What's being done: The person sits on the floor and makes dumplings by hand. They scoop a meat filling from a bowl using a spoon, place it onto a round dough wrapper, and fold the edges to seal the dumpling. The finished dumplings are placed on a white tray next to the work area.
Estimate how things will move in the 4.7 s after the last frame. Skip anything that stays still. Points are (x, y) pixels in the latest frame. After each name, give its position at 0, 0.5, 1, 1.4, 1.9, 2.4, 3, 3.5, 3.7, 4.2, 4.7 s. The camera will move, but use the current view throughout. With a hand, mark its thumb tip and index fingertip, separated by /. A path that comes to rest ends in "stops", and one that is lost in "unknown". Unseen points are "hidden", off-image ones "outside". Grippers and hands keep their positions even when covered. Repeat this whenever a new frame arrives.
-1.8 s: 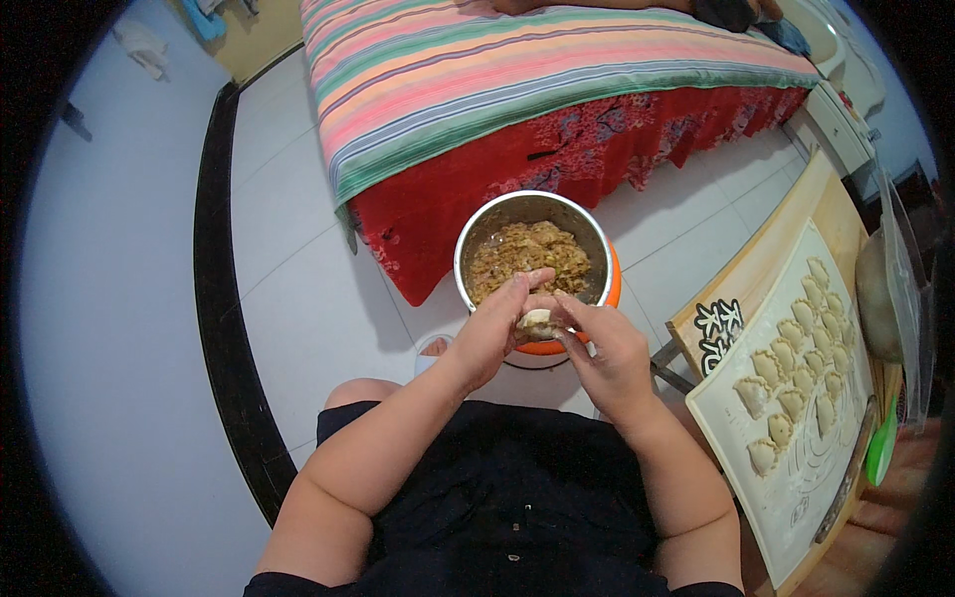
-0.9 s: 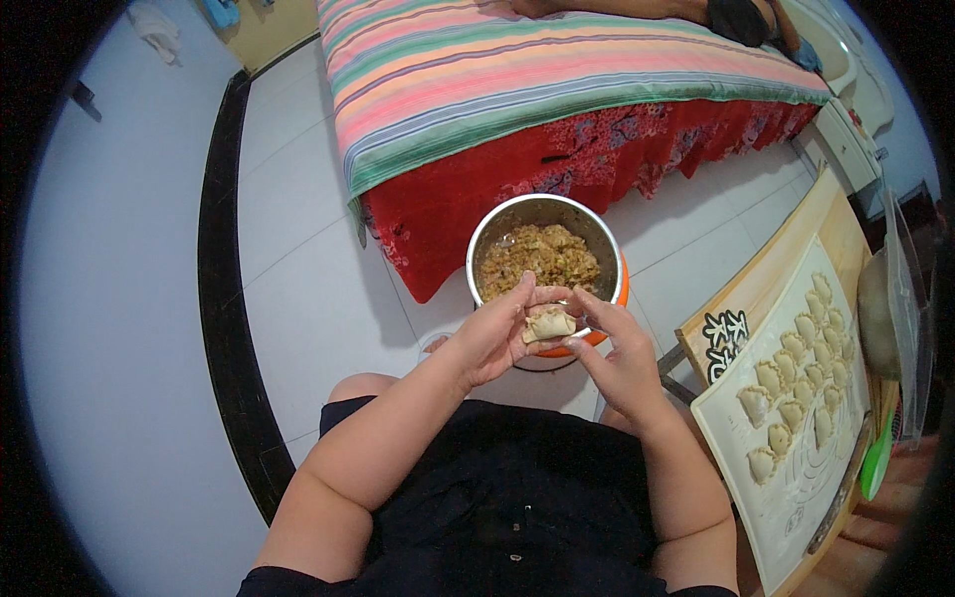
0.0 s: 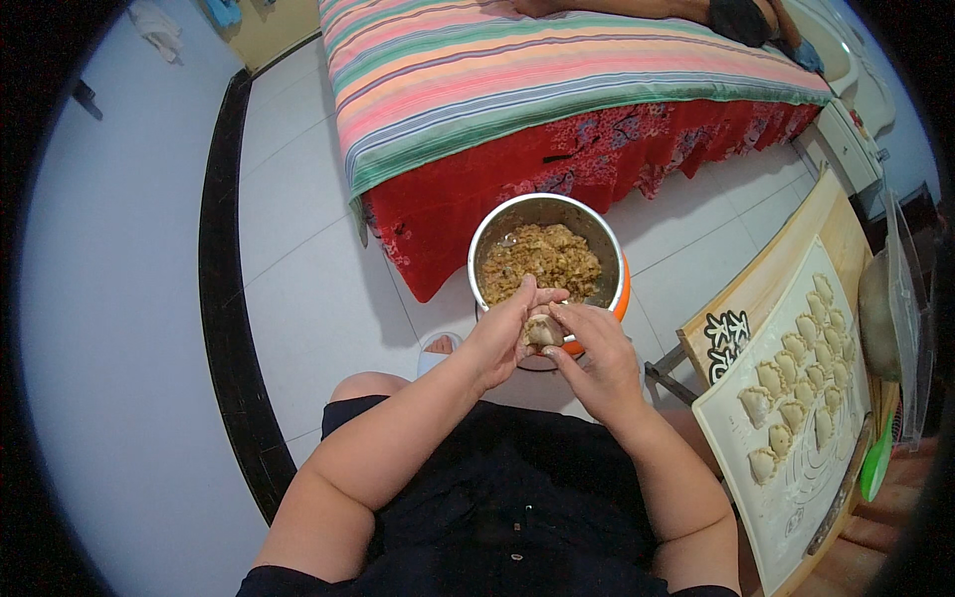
folded dumpling: (542, 331) (559, 310) (564, 310) (560, 320) (585, 357) (809, 448) (808, 441) stops
round dough wrapper: hidden hidden hidden hidden hidden (850, 447) (850, 447) (842, 422) (840, 428) (708, 379) (565, 322)
left hand: (524, 278)/(564, 298) (528, 270)/(578, 281) (530, 276)/(582, 278) (526, 269)/(577, 280) (557, 307)/(581, 306) (566, 301)/(571, 284) (581, 320)/(582, 292) (569, 319)/(570, 293) (574, 321)/(573, 294) (586, 323)/(606, 313) (559, 294)/(564, 297)
right hand: (556, 351)/(557, 309) (564, 339)/(585, 282) (564, 334)/(591, 279) (566, 348)/(581, 284) (584, 376)/(586, 336) (798, 454)/(814, 430) (826, 445)/(837, 423) (835, 428)/(840, 407) (839, 425)/(847, 410) (730, 355)/(716, 355) (585, 294)/(578, 304)

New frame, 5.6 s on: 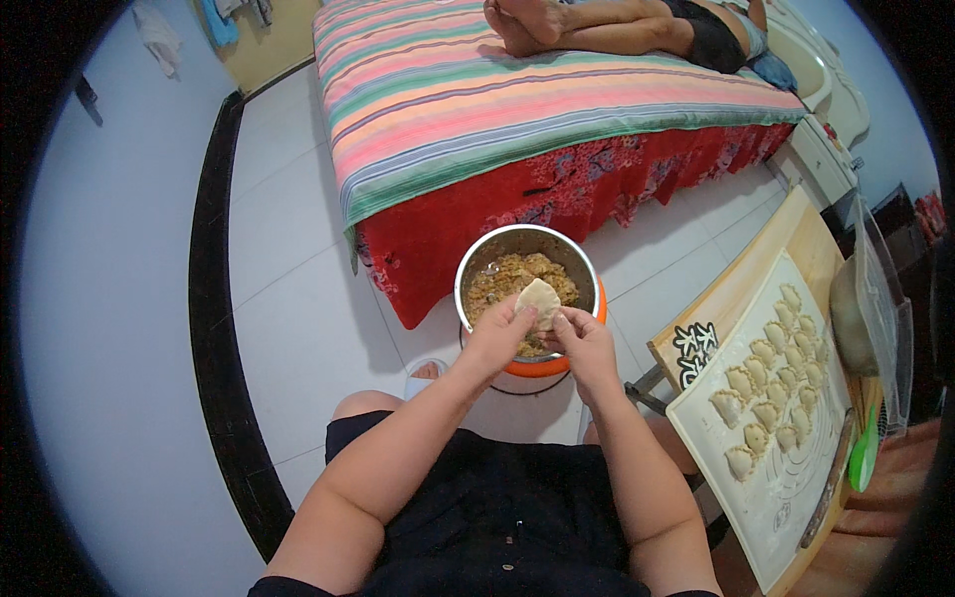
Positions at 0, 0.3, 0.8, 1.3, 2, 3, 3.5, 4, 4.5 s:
round dough wrapper: (537, 304) (548, 308) (539, 309) (480, 281) stops
flat metal filling spoon: hidden hidden hidden (557, 339) (570, 320) (571, 322) (578, 306) (564, 301) (556, 300)
left hand: (536, 305)/(550, 301) (542, 313)/(555, 308) (531, 305)/(545, 303) (488, 281)/(490, 271) (487, 279)/(491, 269) (482, 275)/(492, 269) stops
right hand: (558, 312)/(550, 311) (565, 306)/(558, 312) (548, 322)/(550, 307) (589, 347)/(584, 318) (587, 321)/(587, 316) (588, 326)/(587, 318) (594, 322)/(593, 320) (602, 306)/(592, 304) (573, 316)/(571, 310)

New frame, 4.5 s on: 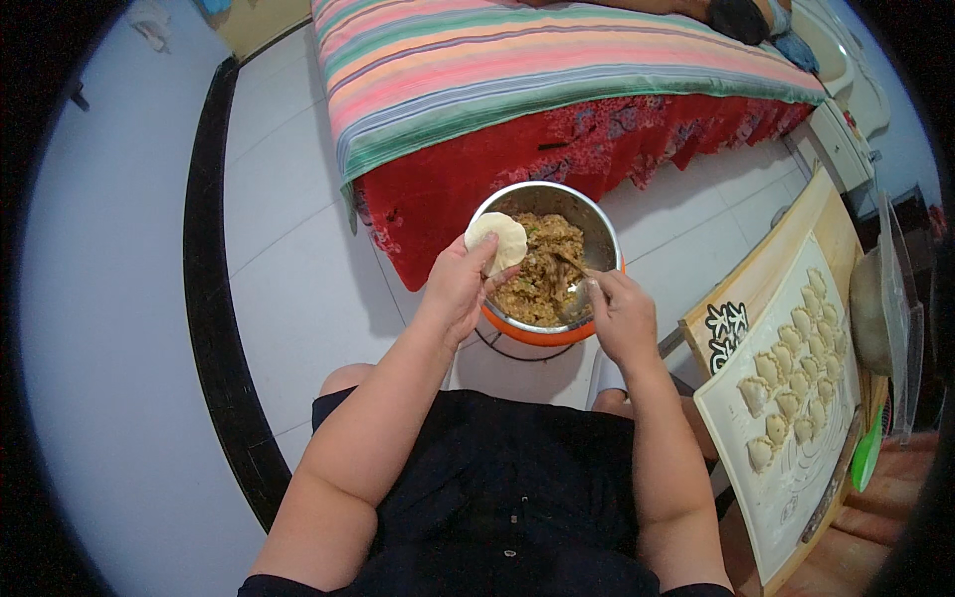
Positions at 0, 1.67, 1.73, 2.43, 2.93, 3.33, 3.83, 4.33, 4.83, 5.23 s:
round dough wrapper: (495, 242) (497, 242) (494, 243) (497, 241) (488, 237) (481, 235) (475, 234) (472, 235) (454, 234) (507, 266)
flat metal filling spoon: (576, 266) (589, 289) (586, 298) (576, 315) (585, 277) (558, 283) (552, 282) (541, 271) (570, 249) (577, 257)
left hand: (493, 233)/(504, 226) (492, 232)/(504, 223) (491, 233)/(503, 223) (492, 232)/(504, 223) (483, 227)/(496, 221) (466, 220)/(482, 219) (461, 220)/(480, 218) (456, 220)/(475, 217) (438, 223)/(456, 219) (470, 237)/(508, 240)
right hand: (595, 284)/(592, 277) (611, 284)/(605, 290) (612, 289)/(609, 294) (601, 300)/(589, 310) (630, 279)/(613, 278) (582, 291)/(578, 287) (570, 292)/(569, 282) (574, 276)/(561, 273) (626, 264)/(603, 259) (646, 271)/(618, 265)

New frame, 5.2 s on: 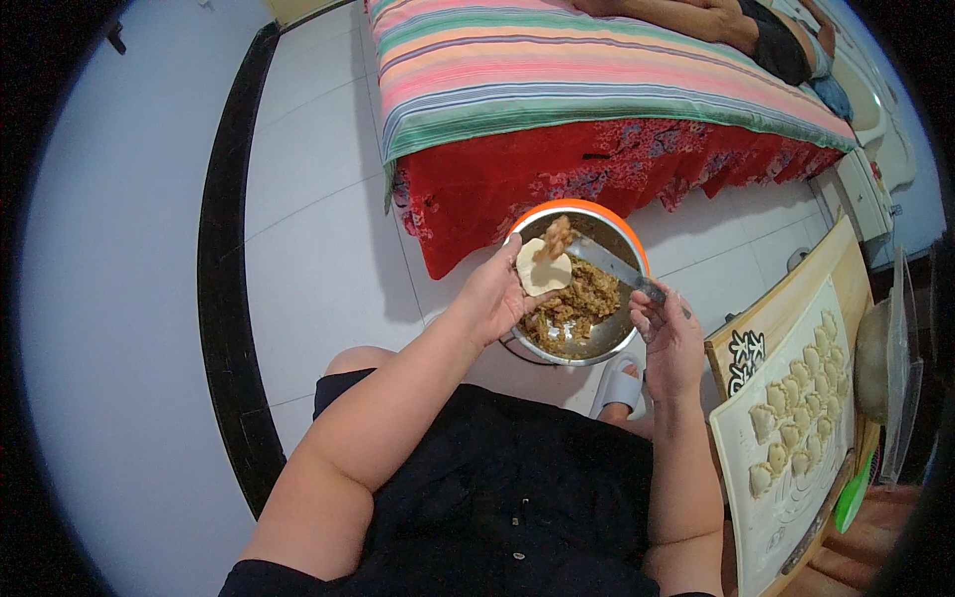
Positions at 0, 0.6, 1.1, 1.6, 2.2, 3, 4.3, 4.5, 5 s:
round dough wrapper: (543, 267) (542, 262) (560, 275) (551, 277) (553, 283) (536, 264) (561, 264) stops
flat metal filling spoon: (613, 267) (624, 301) (625, 308) (627, 303) (636, 304) (592, 318) (580, 350) (577, 340) (607, 320)
left hand: (510, 233)/(547, 241) (511, 229)/(547, 238) (529, 236)/(565, 248) (531, 239)/(564, 251) (531, 240)/(565, 255) (514, 226)/(547, 241) (549, 258)/(570, 262) (552, 262)/(566, 266) (552, 262)/(563, 267)
right hand: (678, 290)/(651, 280) (674, 328)/(658, 310) (691, 328)/(671, 311) (694, 322)/(671, 309) (699, 321)/(676, 308) (614, 348)/(605, 328) (607, 366)/(596, 343) (585, 372)/(571, 350) (621, 333)/(621, 321)

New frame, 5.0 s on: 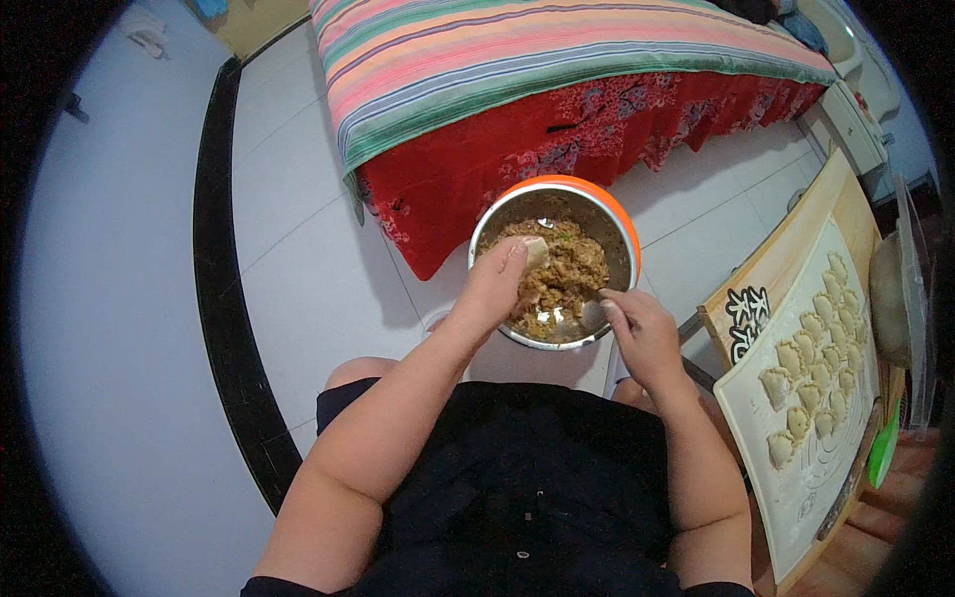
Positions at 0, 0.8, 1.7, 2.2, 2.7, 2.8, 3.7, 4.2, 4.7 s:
round dough wrapper: (533, 251) (498, 236) (499, 235) (499, 235) (496, 236) (495, 235) (489, 236) (491, 235) (481, 234)
flat metal filling spoon: (592, 297) (566, 299) (570, 314) (580, 314) (577, 315) (576, 307) (560, 306) (579, 318) (578, 307)
left hand: (524, 245)/(539, 248) (465, 210)/(495, 208) (465, 211)/(496, 207) (465, 210)/(497, 208) (462, 213)/(493, 210) (461, 213)/(492, 210) (455, 210)/(488, 209) (456, 211)/(490, 210) (445, 211)/(479, 209)
right hand: (609, 308)/(608, 296) (586, 316)/(579, 302) (595, 323)/(586, 315) (597, 319)/(589, 313) (615, 294)/(595, 305) (622, 290)/(601, 298) (588, 312)/(577, 306) (610, 300)/(592, 309) (620, 293)/(598, 299)

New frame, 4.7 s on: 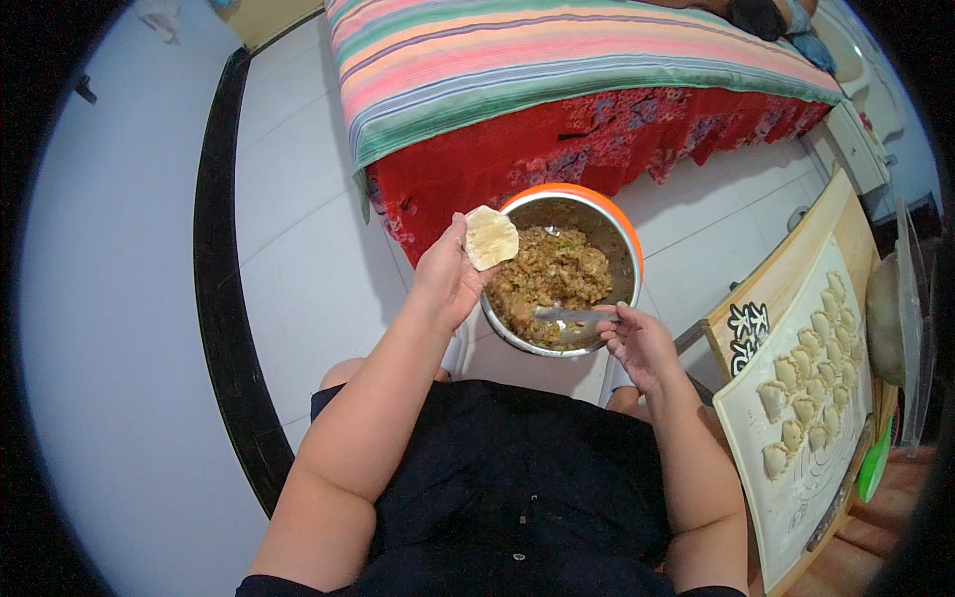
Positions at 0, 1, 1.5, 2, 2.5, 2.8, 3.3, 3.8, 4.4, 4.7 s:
round dough wrapper: (489, 239) (523, 275) (531, 283) (528, 274) (529, 275) (536, 280) (531, 278) (530, 279) (515, 265) (517, 262)
flat metal filling spoon: (580, 315) (599, 286) (605, 286) (578, 298) (604, 289) (604, 298) (618, 292) (606, 294) (617, 295) (578, 332)
left hand: (455, 214)/(489, 214) (492, 238)/(533, 247) (499, 244)/(533, 253) (495, 238)/(534, 247) (498, 239)/(537, 249) (508, 236)/(551, 253) (505, 236)/(541, 250) (506, 237)/(543, 251) (488, 228)/(525, 239) (487, 225)/(526, 236)
right hand: (623, 303)/(600, 308) (655, 286)/(624, 287) (678, 293)/(641, 286) (621, 338)/(611, 316) (645, 339)/(640, 312) (653, 311)/(637, 298) (668, 302)/(648, 288) (658, 300)/(638, 289) (662, 304)/(649, 293) (602, 342)/(591, 323)

